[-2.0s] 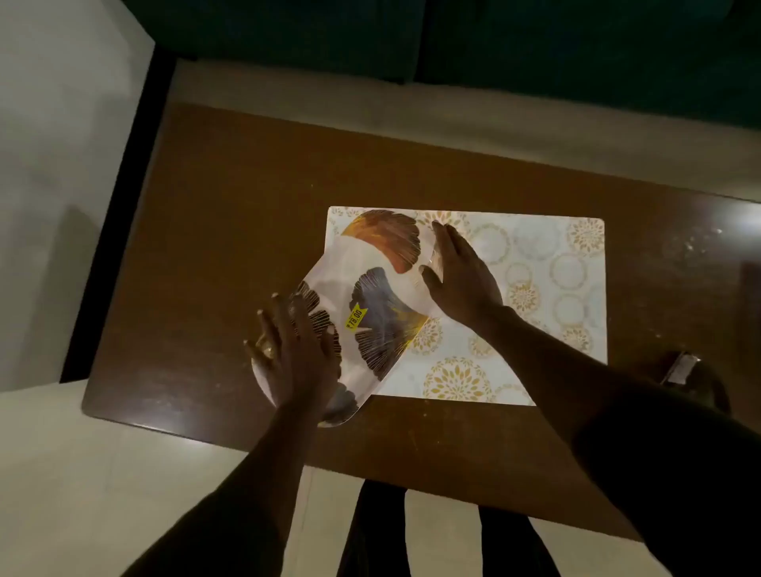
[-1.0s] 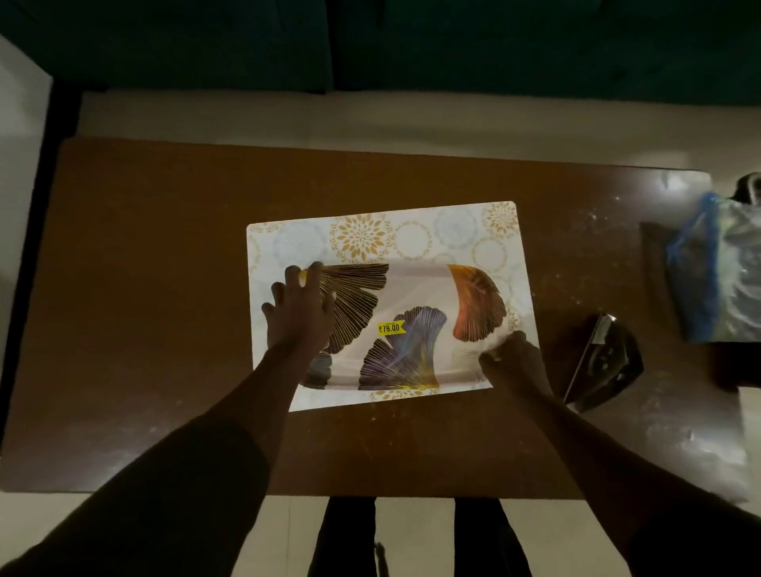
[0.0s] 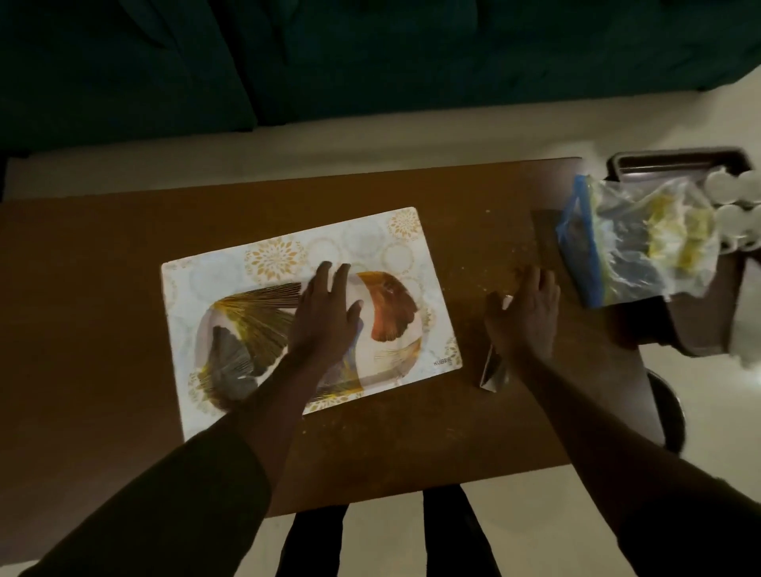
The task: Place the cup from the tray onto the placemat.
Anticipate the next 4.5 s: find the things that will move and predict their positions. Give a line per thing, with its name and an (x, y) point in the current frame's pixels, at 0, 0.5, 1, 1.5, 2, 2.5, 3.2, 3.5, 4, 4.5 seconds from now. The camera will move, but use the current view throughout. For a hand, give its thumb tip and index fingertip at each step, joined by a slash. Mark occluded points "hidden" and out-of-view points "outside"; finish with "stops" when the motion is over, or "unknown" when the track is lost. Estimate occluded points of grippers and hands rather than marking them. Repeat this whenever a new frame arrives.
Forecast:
metal napkin holder: (499, 357) (500, 332) (471, 323) (472, 315) stops
white cup: (731, 221) (731, 221) (731, 221) (731, 221) (731, 221) (731, 221) (731, 221) (741, 223) (752, 232) (753, 174)
white cup: (756, 221) (756, 221) (756, 221) (756, 221) (756, 221) (756, 221) (756, 221) (759, 220) outside outside
left hand: (357, 300)/(344, 265) (449, 309)/(449, 271) (431, 298)/(427, 266) (406, 257)/(396, 226) (470, 243)/(459, 219) (575, 241)/(569, 210) (755, 234)/(758, 195) (750, 227)/(747, 201) (752, 234)/(747, 219) outside/(753, 158)
right hand: (494, 292)/(520, 268) (487, 339)/(510, 308) (461, 336)/(480, 304) (512, 255)/(514, 258) (540, 262)/(543, 255) (659, 275)/(663, 259) outside (745, 235)/outside (757, 237)/outside outside

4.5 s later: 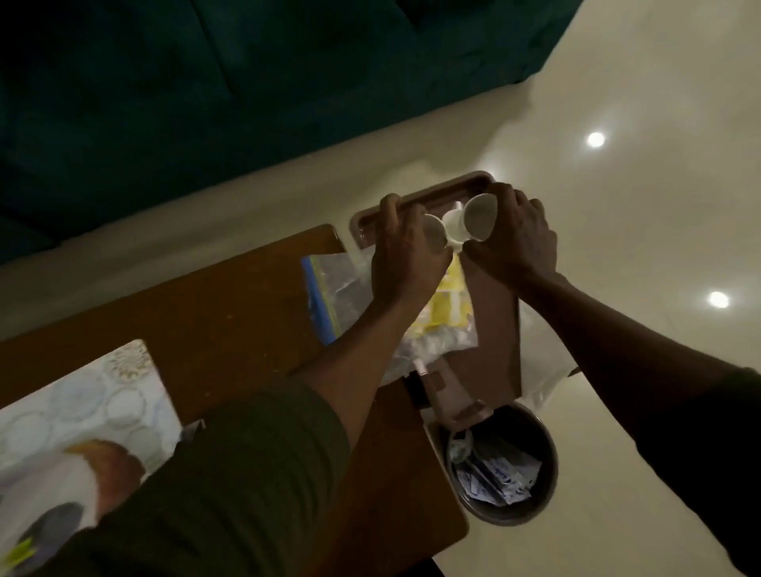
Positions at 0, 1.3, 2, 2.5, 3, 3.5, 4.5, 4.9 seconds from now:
white cup: (432, 233) outside outside outside outside outside stops
white cup: (480, 217) (25, 517) (15, 514) outside outside outside stops
left hand: (449, 246)/(426, 218) outside outside outside outside outside (360, 279)/(338, 234) (471, 234)/(462, 193)
right hand: (465, 248)/(489, 201) (46, 526)/outside (9, 541)/outside outside outside outside (472, 260)/(487, 237) (499, 233)/(512, 191)

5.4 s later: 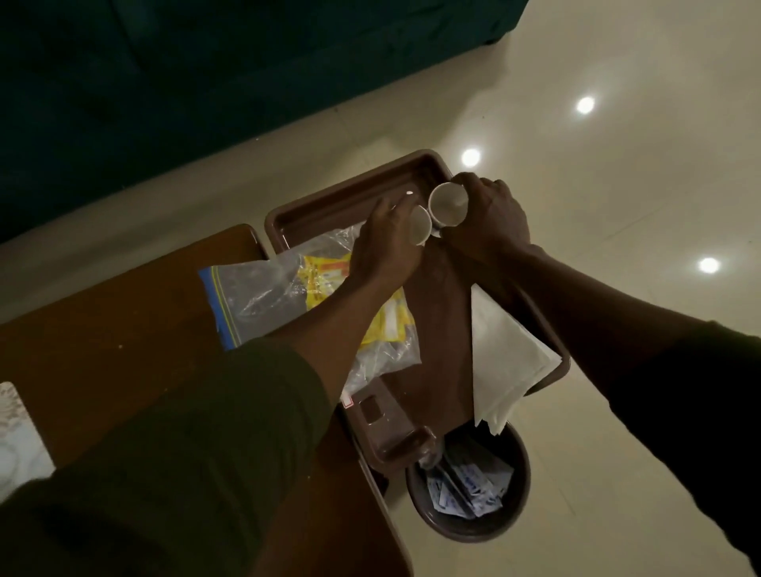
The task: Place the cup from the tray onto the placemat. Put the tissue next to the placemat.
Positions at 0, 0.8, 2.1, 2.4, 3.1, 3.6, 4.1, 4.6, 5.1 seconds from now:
white cup: (416, 225) outside outside outside outside outside outside outside outside
white cup: (448, 205) (101, 297) outside outside outside outside stops
left hand: (421, 241)/(416, 194) (30, 401)/outside outside outside outside outside outside outside (279, 376)/(258, 330)
right hand: (438, 230)/(455, 185) (102, 345)/(90, 274) outside outside outside outside outside outside (399, 358)/(409, 345)

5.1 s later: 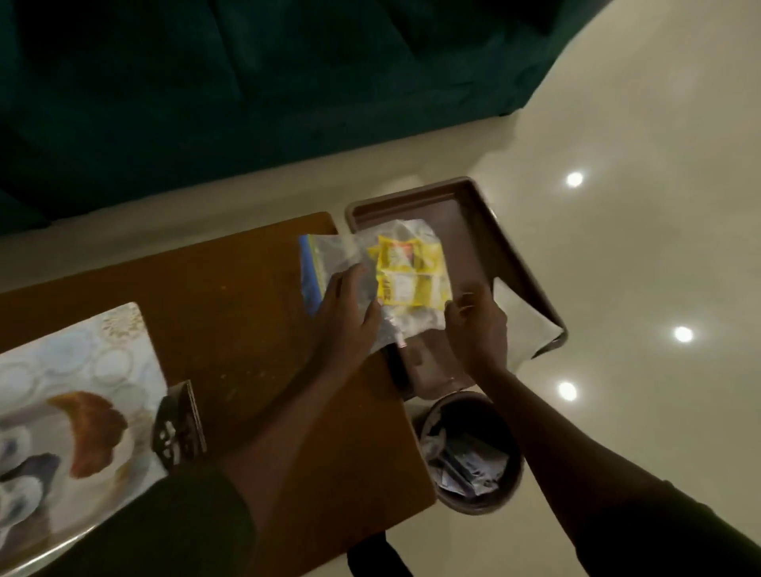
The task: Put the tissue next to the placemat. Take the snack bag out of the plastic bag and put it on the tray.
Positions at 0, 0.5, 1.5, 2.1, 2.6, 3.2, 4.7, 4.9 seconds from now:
folded white tissue: (523, 324) (514, 329) (485, 281) (340, 290) (197, 356) (161, 400) (186, 394) (186, 394)
clear zip bag with blue seal: (375, 281) (375, 281) (375, 281) (375, 281) (375, 281) (375, 281) (385, 293) (374, 289)
left hand: (375, 298)/(362, 266) (509, 365)/(497, 328) (455, 268)/(455, 277) (292, 264)/(316, 268) (155, 295)/(186, 306) (151, 389)/(164, 357) (355, 294)/(322, 287) (340, 284)/(306, 289)
right hand: (453, 302)/(459, 295) (543, 331)/(565, 325) (498, 282)/(506, 267) (330, 303)/(335, 288) (172, 365)/(213, 335) (153, 433)/(179, 410) (426, 294)/(450, 277) (422, 285)/(447, 276)

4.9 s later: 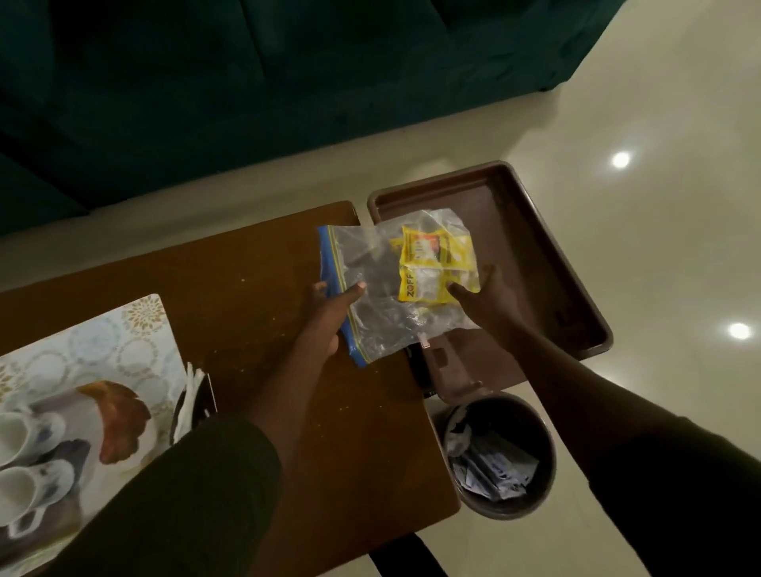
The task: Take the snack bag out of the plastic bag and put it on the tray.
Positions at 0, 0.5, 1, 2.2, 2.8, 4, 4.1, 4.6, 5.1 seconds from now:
clear zip bag with blue seal: (398, 283) (403, 282) (339, 259) (299, 317) (293, 309) (344, 295) (347, 293) (345, 290) (323, 297)
yellow snack packet: (436, 265) (437, 265) (382, 295) (314, 332) (332, 342) (468, 339) (468, 337) (464, 329) (464, 329)
yellow snack packet: hidden hidden hidden (271, 373) hidden (330, 287) (332, 285) (331, 286) (327, 312)
left hand: (362, 279)/(327, 282) (379, 279)/(375, 275) (335, 190)/(349, 210) (273, 299)/(298, 265) (274, 300)/(282, 250) (327, 282)/(323, 232) (329, 281)/(324, 231) (321, 268)/(316, 225) (297, 288)/(285, 245)
right hand: (450, 281)/(478, 271) (480, 286)/(468, 281) (388, 207)/(382, 202) (317, 308)/(333, 303) (301, 300)/(322, 296) (458, 308)/(435, 296) (451, 305)/(433, 292) (352, 226)/(338, 232) (315, 312)/(321, 322)

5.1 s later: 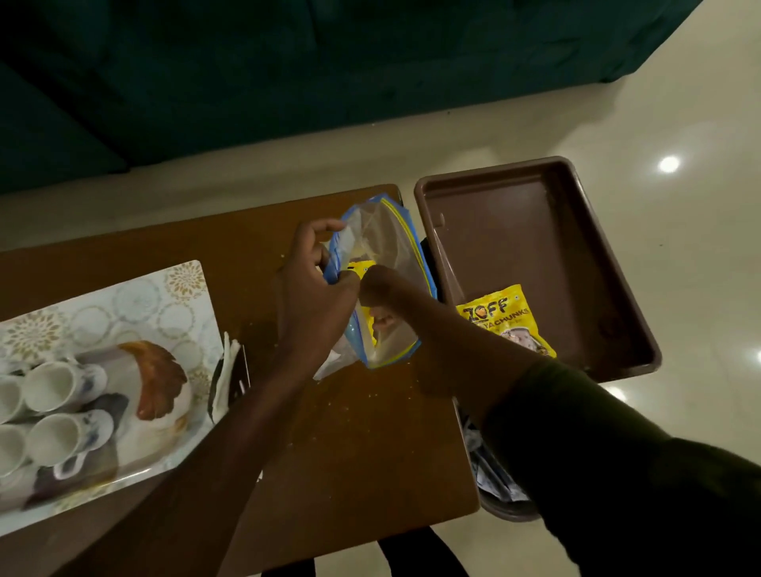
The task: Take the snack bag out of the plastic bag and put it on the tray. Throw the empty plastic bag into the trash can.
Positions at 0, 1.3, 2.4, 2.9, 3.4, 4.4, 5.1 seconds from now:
clear zip bag with blue seal: (375, 285) (365, 283) (396, 284) (391, 321) (373, 343) (373, 356) (400, 348)
yellow snack packet: (366, 297) (577, 276) (567, 320) stops
left hand: (350, 273)/(343, 228) (348, 275)/(321, 234) (391, 249)/(349, 230) (341, 259)/(338, 258) (317, 290)/(310, 274) (337, 341)/(331, 301) (382, 346)/(384, 331)
right hand: (356, 297)/(361, 307) (593, 261)/(584, 249) (396, 403)/(427, 321) (464, 282)/(445, 294) (441, 281)/(429, 280) (415, 352)/(423, 287) (440, 324)/(433, 307)

